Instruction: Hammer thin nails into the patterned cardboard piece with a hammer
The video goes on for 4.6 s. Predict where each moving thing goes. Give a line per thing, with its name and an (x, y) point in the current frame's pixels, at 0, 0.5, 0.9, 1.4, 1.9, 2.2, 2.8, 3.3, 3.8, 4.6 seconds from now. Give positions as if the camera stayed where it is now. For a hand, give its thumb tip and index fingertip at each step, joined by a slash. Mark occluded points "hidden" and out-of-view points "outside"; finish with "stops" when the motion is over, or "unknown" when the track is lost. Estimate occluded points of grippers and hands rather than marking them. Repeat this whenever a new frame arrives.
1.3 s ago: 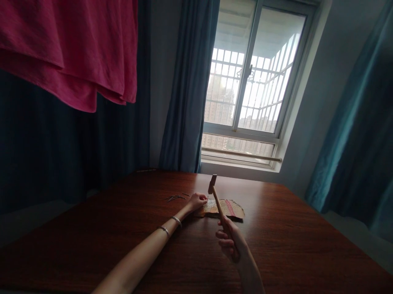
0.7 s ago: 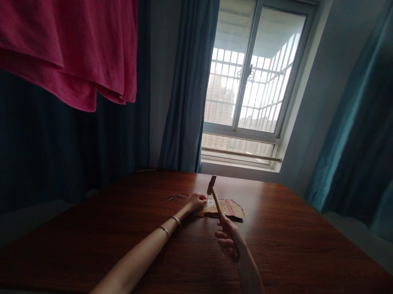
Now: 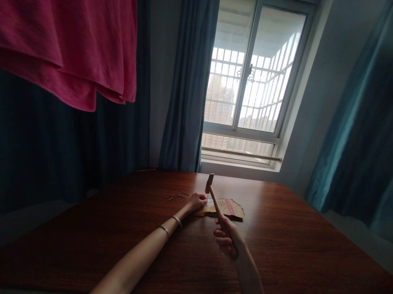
wooden-handled hammer: (218, 209) (217, 211) (218, 211) (220, 210) (252, 219) (256, 224) (255, 225) (256, 226) (256, 232) (256, 231)
left hand: (207, 200)/(207, 202) (207, 201)/(207, 202) (207, 201)/(207, 202) (207, 201)/(207, 202) (208, 200)/(207, 202) (208, 200)/(207, 202) (208, 201)/(207, 202) (205, 199)/(207, 198) (169, 193)/(171, 194) (165, 195)/(165, 197)
right hand: (221, 215)/(217, 223) (221, 215)/(217, 224) (221, 215)/(218, 224) (224, 216)/(219, 223) (247, 232)/(250, 233) (255, 235)/(254, 235) (256, 234)/(253, 234) (257, 238)/(258, 239) (265, 238)/(262, 239) (266, 237)/(262, 238)

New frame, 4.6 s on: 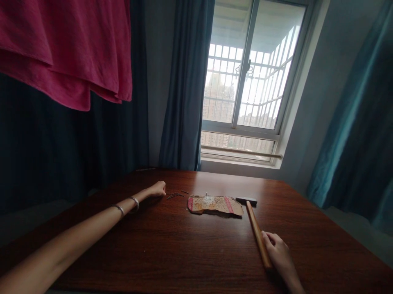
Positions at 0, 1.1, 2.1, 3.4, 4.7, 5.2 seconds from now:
wooden-handled hammer: (255, 228) (256, 228) (256, 228) (256, 228) (252, 212) (226, 210)
thin metal nail: (166, 195) (211, 195) (209, 198) stops
left hand: (164, 194)/(164, 195) (212, 195)/(212, 197) (203, 193)/(205, 191) (210, 196)/(210, 195) stops
right hand: (265, 233)/(261, 235) (212, 192)/(211, 193) (211, 193)/(208, 194) (211, 198)/(209, 199) (254, 229)/(252, 233) (234, 223)/(235, 230)

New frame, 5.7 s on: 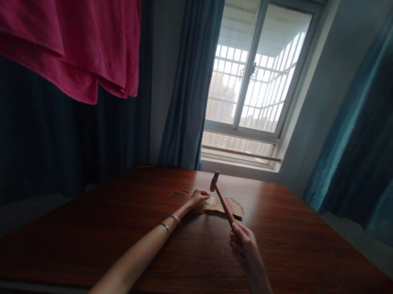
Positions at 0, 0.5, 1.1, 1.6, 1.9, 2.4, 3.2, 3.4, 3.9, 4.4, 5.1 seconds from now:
wooden-handled hammer: (226, 209) (224, 211) (223, 211) (225, 209) (244, 217) (255, 225) stops
left hand: (211, 197)/(210, 197) (211, 197)/(210, 198) (210, 197)/(209, 198) (210, 197)/(210, 197) (210, 198)/(210, 197) (210, 197)/(210, 198) (212, 198)/(210, 195) (213, 198)/(209, 189) (201, 188)/(200, 187) (174, 191)/(175, 191) (173, 191)/(172, 193)
right hand: (234, 224)/(234, 230) (231, 224)/(231, 229) (230, 225)/(229, 228) (235, 225)/(232, 228) (247, 230)/(249, 224) (259, 237)/(262, 232) (262, 242)/(262, 236) (261, 244)/(262, 237) (261, 245)/(263, 238) (261, 245)/(263, 238) (261, 243)/(266, 236)

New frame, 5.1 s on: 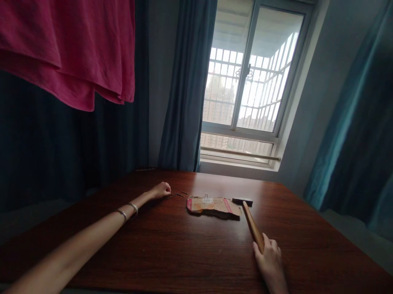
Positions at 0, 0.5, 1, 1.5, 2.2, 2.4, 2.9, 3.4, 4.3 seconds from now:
thin metal nail: (171, 194) (198, 187) (211, 195) (211, 196) (210, 199) stops
left hand: (171, 193)/(170, 195) (196, 190)/(197, 191) (209, 198)/(210, 199) (203, 190)/(204, 189) (205, 193)/(206, 188) (205, 194)/(206, 189) (211, 198)/(210, 196) stops
right hand: (258, 241)/(263, 234) (221, 204)/(218, 202) (213, 194)/(211, 195) (212, 191)/(211, 192) (212, 196)/(210, 196) (212, 197)/(209, 196) (210, 198)/(209, 199) (211, 199)/(209, 199) (260, 240)/(263, 240)

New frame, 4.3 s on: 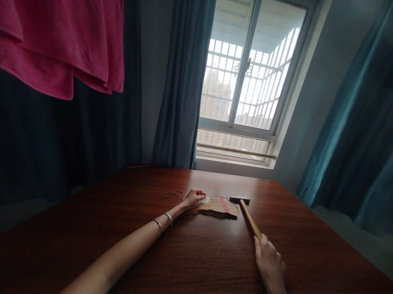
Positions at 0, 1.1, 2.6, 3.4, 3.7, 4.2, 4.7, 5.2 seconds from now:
wooden-handled hammer: (254, 226) (222, 210) stops
right hand: (258, 240)/(260, 239) (229, 223)/(227, 227) (230, 223)/(227, 228) (230, 222)/(226, 225) (231, 220)/(227, 223) (229, 221)/(226, 227) (229, 221)/(225, 225) (232, 222)/(228, 221)

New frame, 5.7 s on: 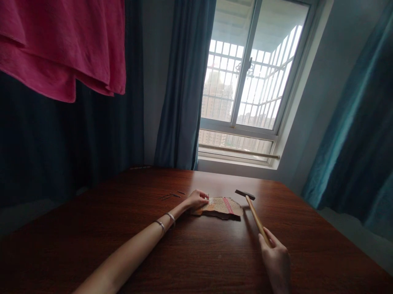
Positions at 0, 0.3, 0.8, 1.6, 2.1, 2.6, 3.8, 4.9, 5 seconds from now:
wooden-handled hammer: (257, 220) (259, 224) (259, 227) stops
thin metal nail: hidden hidden hidden hidden (164, 195) (184, 186) (211, 193) (211, 196) (211, 197)
left hand: (209, 202)/(208, 199) (208, 202)/(208, 200) (202, 197)/(208, 193) (170, 189)/(172, 190) (162, 197)/(162, 196) (183, 186)/(184, 187) (204, 215)/(206, 191) (207, 194)/(210, 183) (208, 194)/(210, 184)
right hand: (261, 234)/(264, 230) (264, 238)/(266, 233) (264, 240)/(266, 236) (264, 243)/(267, 238) (264, 243)/(267, 238) (248, 227)/(246, 219) (213, 188)/(212, 190) (212, 194)/(211, 195) (212, 194)/(210, 195)

